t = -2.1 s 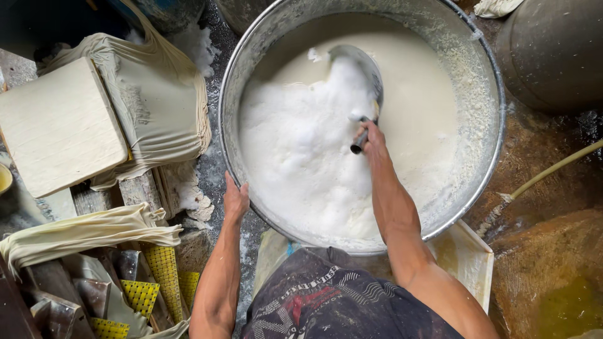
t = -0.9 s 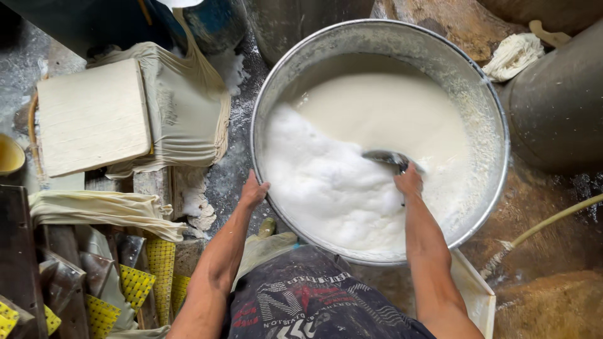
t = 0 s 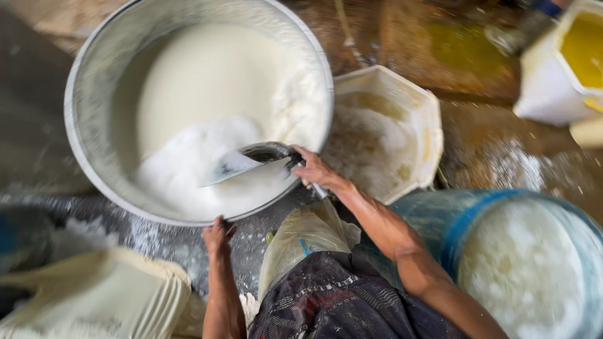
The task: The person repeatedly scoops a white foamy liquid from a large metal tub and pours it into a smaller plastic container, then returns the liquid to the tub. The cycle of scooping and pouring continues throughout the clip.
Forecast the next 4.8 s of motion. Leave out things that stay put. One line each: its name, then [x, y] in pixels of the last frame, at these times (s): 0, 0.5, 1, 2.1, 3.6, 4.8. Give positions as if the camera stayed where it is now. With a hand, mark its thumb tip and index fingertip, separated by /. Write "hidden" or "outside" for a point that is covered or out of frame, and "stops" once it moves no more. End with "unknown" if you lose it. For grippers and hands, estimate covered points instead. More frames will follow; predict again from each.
round metal scoop with short handle: [256, 161] [487, 182] [529, 284] [435, 188] [541, 291] [411, 177]
left hand: [219, 212]/[225, 217] [203, 210]/[215, 212] [336, 207]/[329, 205] [269, 173]/[263, 166] [352, 172]/[349, 167] [264, 163]/[261, 158]
right hand: [296, 171]/[293, 147] [461, 230]/[471, 217] [489, 301]/[487, 301] [443, 245]/[443, 252] [501, 310]/[500, 312] [418, 232]/[419, 239]

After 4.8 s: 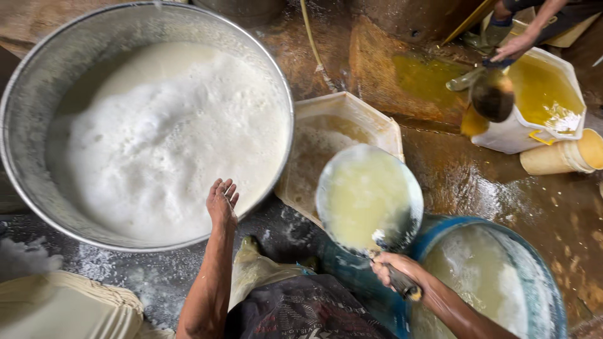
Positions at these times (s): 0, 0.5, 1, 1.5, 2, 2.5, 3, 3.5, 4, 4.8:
round metal scoop with short handle: [369, 202] [278, 141] [453, 189] [485, 317] [465, 279] [468, 285] [479, 295] [495, 218] [327, 137] [191, 56]
left hand: [223, 186]/[221, 179] [209, 176]/[213, 171] [274, 167]/[272, 161] [314, 201]/[315, 195] [289, 203]/[291, 198] [223, 233]/[224, 230] [220, 232]/[224, 229] [205, 225]/[215, 228] [180, 229]/[180, 228] [174, 243]/[144, 261]
right hand: [376, 257]/[376, 265] [305, 186]/[308, 191] [409, 220]/[415, 217] [447, 330]/outside [435, 306]/[434, 312] [445, 323]/[446, 330] [429, 308]/[424, 312] [431, 252]/[421, 256] [325, 184]/[327, 188] [215, 71]/[218, 66]

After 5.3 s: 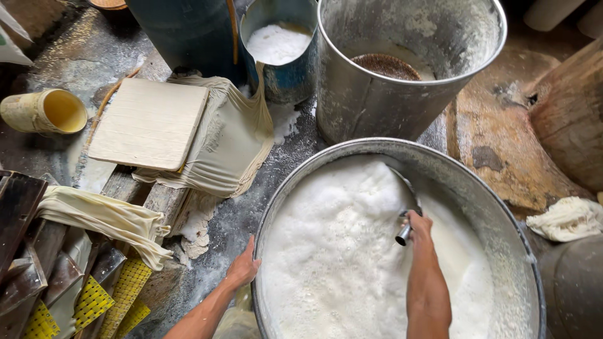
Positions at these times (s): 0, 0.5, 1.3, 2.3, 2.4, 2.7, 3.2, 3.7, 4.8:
round metal scoop with short handle: [406, 193] [361, 193] outside [391, 199] [373, 196] [362, 221] [397, 288] outside [348, 196]
left hand: [260, 261]/[250, 234] [263, 255]/[253, 229] [276, 259]/[264, 228] [254, 267]/[244, 239] [253, 268]/[241, 240] [256, 265]/[245, 237] [268, 259]/[257, 230] [271, 263]/[259, 232] [262, 260]/[250, 233]
right hand: [405, 208]/[410, 207] [364, 210]/[386, 192] outside [390, 223]/[397, 220] [379, 216]/[393, 210] [363, 238]/[388, 222] [395, 306]/[428, 297] outside [353, 212]/[369, 203]

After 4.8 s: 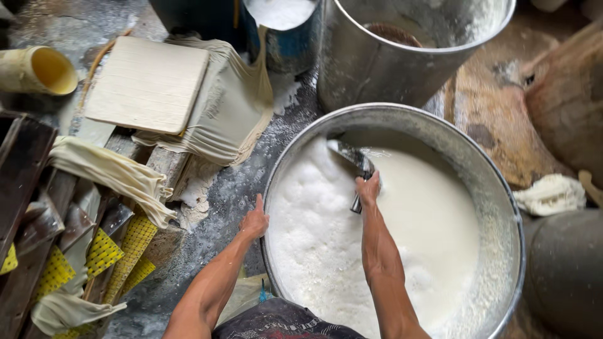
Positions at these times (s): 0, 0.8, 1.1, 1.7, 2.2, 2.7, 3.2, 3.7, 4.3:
round metal scoop with short handle: [352, 158] [384, 238] [402, 275] [401, 213] [365, 162] [352, 203] [385, 262] [394, 261] [389, 168]
left hand: [268, 216]/[256, 192] [282, 209]/[272, 184] [283, 214]/[271, 186] [269, 218]/[258, 192] [258, 222]/[248, 196] [267, 218]/[256, 192] [278, 215]/[266, 188] [274, 220]/[264, 191] [261, 222]/[250, 197]
right hand: [357, 172]/[372, 166] [383, 255]/[408, 245] [394, 304]/[407, 301] [383, 238]/[380, 242] [368, 184]/[378, 175] [354, 219]/[373, 200] [386, 283]/[403, 275] [374, 287]/[375, 289] [382, 194]/[387, 191]

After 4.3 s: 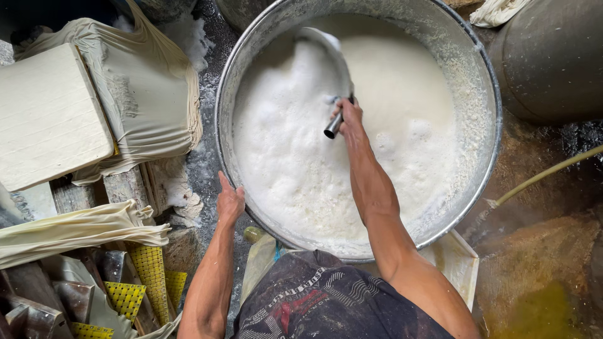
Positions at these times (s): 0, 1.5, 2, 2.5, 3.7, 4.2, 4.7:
round metal scoop with short handle: [330, 64] [388, 175] [355, 108] [299, 80] [357, 197] [393, 335] outside
left hand: [242, 189]/[216, 173] [249, 179]/[223, 160] [241, 183]/[216, 164] [237, 187]/[212, 169] [252, 162]/[251, 168] [268, 200]/[266, 192] [295, 275]/[298, 264]
right hand: [336, 96]/[340, 89] [388, 204]/[401, 194] [357, 140]/[357, 140] [320, 92]/[326, 77] [354, 208]/[383, 196] outside outside

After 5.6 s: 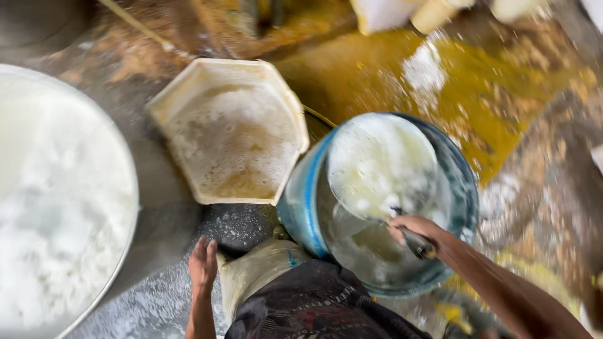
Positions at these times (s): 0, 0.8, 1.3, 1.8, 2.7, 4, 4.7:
round metal scoop with short handle: [383, 168] [172, 174] [176, 100] [423, 169] [373, 159] [198, 87] [418, 183]
left hand: [212, 242]/[202, 235] [124, 281]/[108, 276] [152, 236]/[139, 225] [237, 212]/[229, 198] [201, 219]/[187, 209] [158, 233]/[142, 225] [250, 206]/[239, 191]
right hand: [389, 222]/[398, 231] [227, 198]/[236, 202] [217, 157]/[215, 151] [408, 205]/[413, 213] [385, 209]/[382, 217] [226, 150]/[229, 143] [394, 215]/[394, 220]

